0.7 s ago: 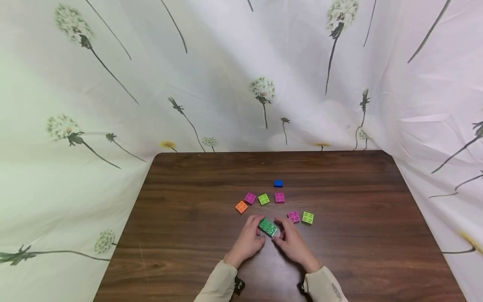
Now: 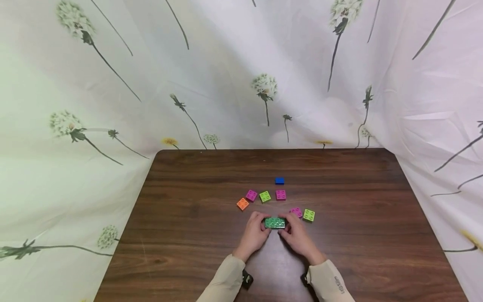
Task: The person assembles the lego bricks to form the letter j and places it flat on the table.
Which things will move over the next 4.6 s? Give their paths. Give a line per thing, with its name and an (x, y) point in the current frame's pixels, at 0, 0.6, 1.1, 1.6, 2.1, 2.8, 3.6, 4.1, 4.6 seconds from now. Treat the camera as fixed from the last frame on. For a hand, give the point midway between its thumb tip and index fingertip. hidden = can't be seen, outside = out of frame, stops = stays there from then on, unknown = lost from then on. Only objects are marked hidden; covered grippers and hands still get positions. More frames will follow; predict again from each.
orange square lego brick: (242, 204) (242, 204) (242, 204) (242, 203) (243, 204) (244, 206) (245, 212) (251, 217) (260, 220)
left hand: (260, 223) (258, 221) (232, 205) (234, 205) (235, 205) (236, 207) (238, 211) (244, 218) (254, 221)

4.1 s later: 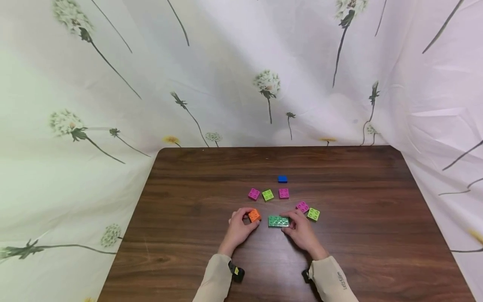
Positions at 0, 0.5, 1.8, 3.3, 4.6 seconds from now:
orange square lego brick: (254, 216) (263, 220) (268, 220) stops
left hand: (247, 217) (256, 220) (263, 221) stops
right hand: (272, 222) (272, 222) (272, 223) (273, 222) (303, 215)

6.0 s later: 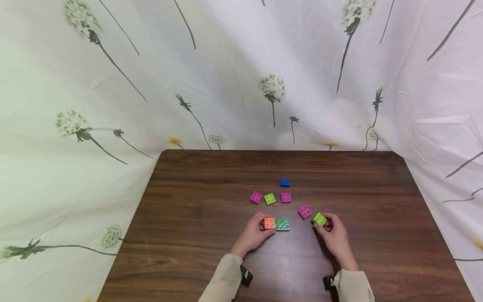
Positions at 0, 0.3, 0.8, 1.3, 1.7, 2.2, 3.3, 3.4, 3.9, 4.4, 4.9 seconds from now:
lime green square lego brick: (320, 219) (317, 219) (298, 221) (292, 222) stops
right hand: (310, 219) (306, 217) (285, 220) (279, 222) (276, 223) (275, 223) (274, 223) (274, 223) (280, 217) (295, 210) (292, 213)

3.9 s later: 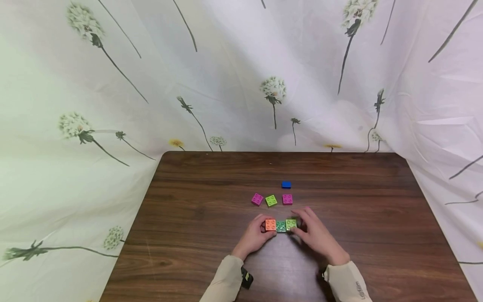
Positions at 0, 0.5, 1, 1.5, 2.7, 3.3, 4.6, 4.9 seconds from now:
magenta square lego brick: (306, 213) (306, 214) (305, 214) (308, 217) (297, 218) (292, 222) stops
right hand: (282, 219) (297, 212) (294, 214) (295, 217) (284, 218) (279, 222) stops

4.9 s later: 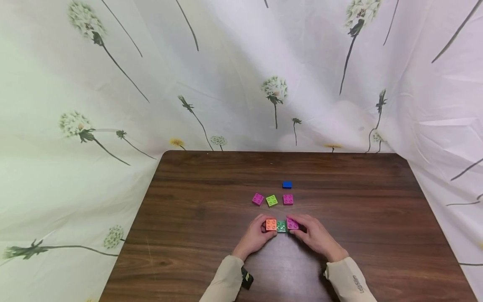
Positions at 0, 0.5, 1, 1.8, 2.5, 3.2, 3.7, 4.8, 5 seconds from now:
left hand: (266, 226) (266, 226) (265, 226) (265, 226) (265, 225) (264, 225) (246, 204) stops

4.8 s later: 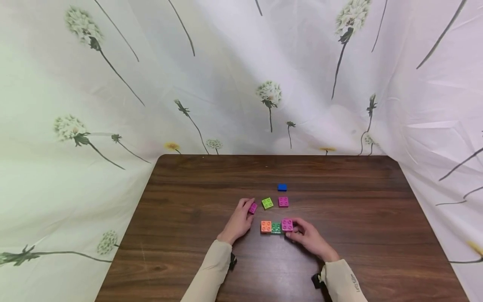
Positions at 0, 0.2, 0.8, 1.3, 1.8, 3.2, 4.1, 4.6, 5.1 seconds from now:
magenta square lego brick: (253, 208) (251, 209) (252, 208) (266, 208) (277, 214) (287, 222) stops
left hand: (244, 206) (242, 208) (245, 209) (259, 208) (270, 214) (279, 224) stops

